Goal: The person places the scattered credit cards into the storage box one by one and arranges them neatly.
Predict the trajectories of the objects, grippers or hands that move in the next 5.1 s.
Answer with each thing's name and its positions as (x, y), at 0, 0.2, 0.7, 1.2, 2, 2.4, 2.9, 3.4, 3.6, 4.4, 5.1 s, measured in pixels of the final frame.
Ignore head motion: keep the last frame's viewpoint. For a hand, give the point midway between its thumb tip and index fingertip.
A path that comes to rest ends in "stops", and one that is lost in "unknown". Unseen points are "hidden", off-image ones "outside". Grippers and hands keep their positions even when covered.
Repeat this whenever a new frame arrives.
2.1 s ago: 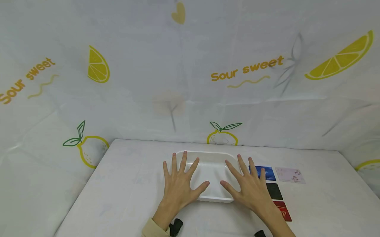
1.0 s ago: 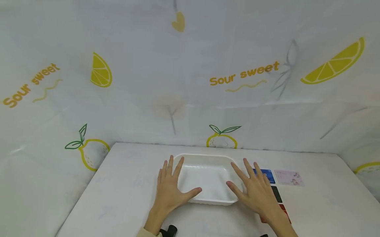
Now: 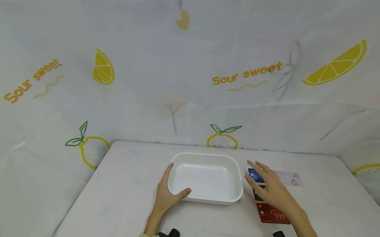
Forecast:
pink floral card: (290, 178) (290, 178) (290, 178) (290, 178) (290, 178) (290, 178) (289, 178) (287, 171) (281, 167) (251, 162) (225, 162)
right hand: (252, 171) (259, 169) (286, 169) (297, 177) (295, 179) (296, 179) (296, 178) (294, 172) (288, 167) (258, 164) (231, 164)

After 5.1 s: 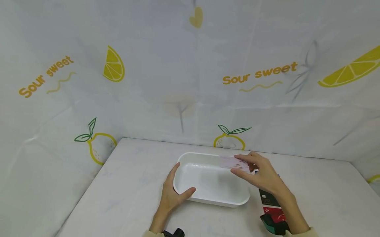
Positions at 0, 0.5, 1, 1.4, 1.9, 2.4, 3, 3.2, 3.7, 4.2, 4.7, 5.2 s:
pink floral card: (234, 164) (213, 165) (204, 168) (199, 170) (197, 172) stops
right hand: (238, 166) (216, 168) (208, 170) (202, 172) (201, 175) (200, 175) (201, 175) stops

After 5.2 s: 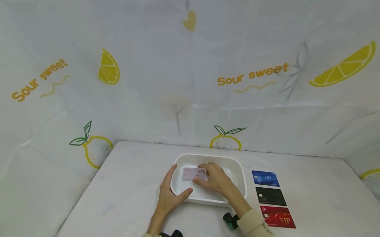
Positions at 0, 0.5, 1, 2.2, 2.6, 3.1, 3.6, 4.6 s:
right hand: (200, 175) (202, 177) (215, 184) (247, 202) (264, 208) (281, 214) (288, 219) (287, 218)

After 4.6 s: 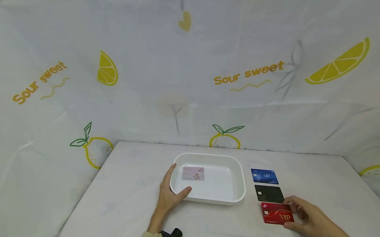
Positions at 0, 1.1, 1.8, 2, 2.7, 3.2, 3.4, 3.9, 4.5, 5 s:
red VIP card: (277, 213) (277, 214) (276, 213) (274, 210) (263, 197) (250, 187) (242, 183) (224, 177) (217, 174) (215, 175)
right hand: (286, 215) (286, 214) (284, 214) (282, 212) (274, 200) (259, 191) (251, 186) (236, 180) (227, 178) (226, 179)

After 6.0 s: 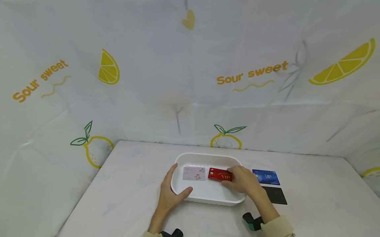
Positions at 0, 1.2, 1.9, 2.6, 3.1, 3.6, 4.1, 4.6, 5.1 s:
right hand: (230, 179) (231, 180) (233, 178) (231, 179) (232, 179) (237, 179) (247, 180) (258, 185) (275, 191)

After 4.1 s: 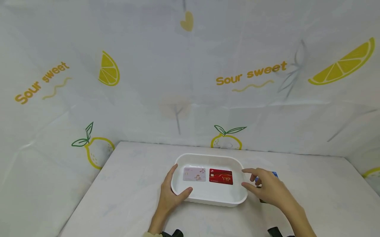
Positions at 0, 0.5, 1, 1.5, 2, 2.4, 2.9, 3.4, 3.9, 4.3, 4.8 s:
dark green VIP card: (262, 199) (262, 199) (262, 199) (262, 199) (274, 195) (276, 194) (278, 195) (278, 195) (278, 196) (278, 195) (279, 191)
right hand: (247, 180) (258, 186) (276, 192) (285, 197) (284, 199) (285, 197) (285, 196) (285, 196) (284, 197) (284, 199) (282, 193)

